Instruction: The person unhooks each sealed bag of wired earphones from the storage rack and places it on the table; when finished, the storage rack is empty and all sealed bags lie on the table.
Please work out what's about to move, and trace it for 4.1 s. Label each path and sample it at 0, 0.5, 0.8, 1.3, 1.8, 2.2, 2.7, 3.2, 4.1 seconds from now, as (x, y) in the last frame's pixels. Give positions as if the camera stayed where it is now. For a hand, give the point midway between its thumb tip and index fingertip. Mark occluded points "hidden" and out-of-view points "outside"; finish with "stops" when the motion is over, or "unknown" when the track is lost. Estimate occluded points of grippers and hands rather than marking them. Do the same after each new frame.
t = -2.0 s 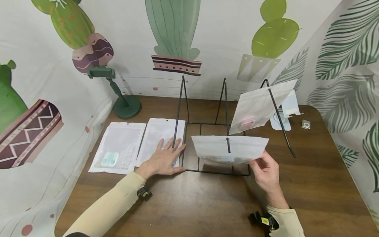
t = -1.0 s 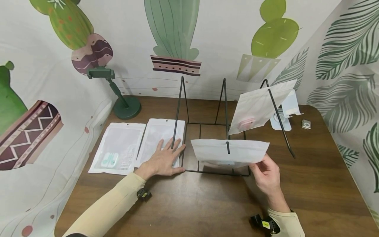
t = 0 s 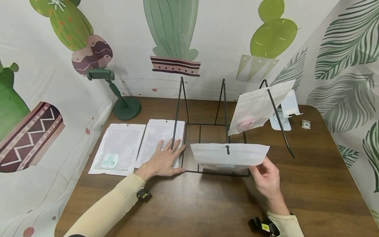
sealed bag of blue earphones: (229, 156) (229, 156) (229, 160) (229, 165) (230, 166) (237, 167) (244, 165) (251, 170) (263, 173)
right hand: (248, 161) (249, 162) (249, 163) (250, 165) (251, 167) (257, 165) (263, 166) (268, 169) (279, 174)

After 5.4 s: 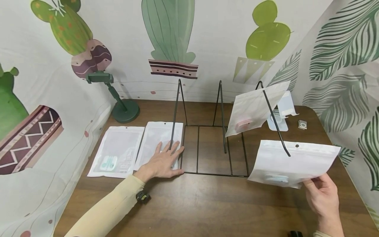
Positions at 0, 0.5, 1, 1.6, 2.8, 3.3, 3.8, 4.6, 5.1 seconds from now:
sealed bag of blue earphones: (291, 164) (290, 163) (289, 163) (284, 159) (279, 158) (277, 160) (276, 161) (272, 163) (271, 163)

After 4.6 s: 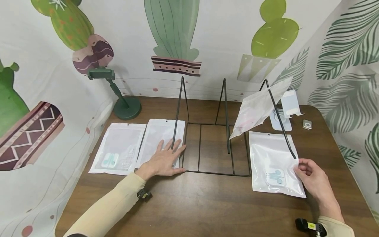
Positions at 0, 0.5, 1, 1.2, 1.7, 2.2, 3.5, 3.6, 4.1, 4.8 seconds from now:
right hand: (298, 166) (297, 167) (296, 167) (296, 168) (296, 168) (297, 152) (285, 122) (283, 121) (276, 115) (274, 108)

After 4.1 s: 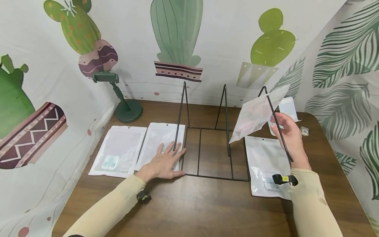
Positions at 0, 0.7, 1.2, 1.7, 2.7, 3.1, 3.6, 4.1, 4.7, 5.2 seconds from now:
sealed bag of pink earphones: (256, 114) (256, 114) (257, 113) (257, 114) (262, 120) (263, 122) (265, 125) (266, 128) (268, 130) (269, 134)
right hand: (275, 120) (272, 113) (269, 111) (268, 117) (274, 124) (274, 125) (275, 125) (276, 127) (278, 130) (279, 133)

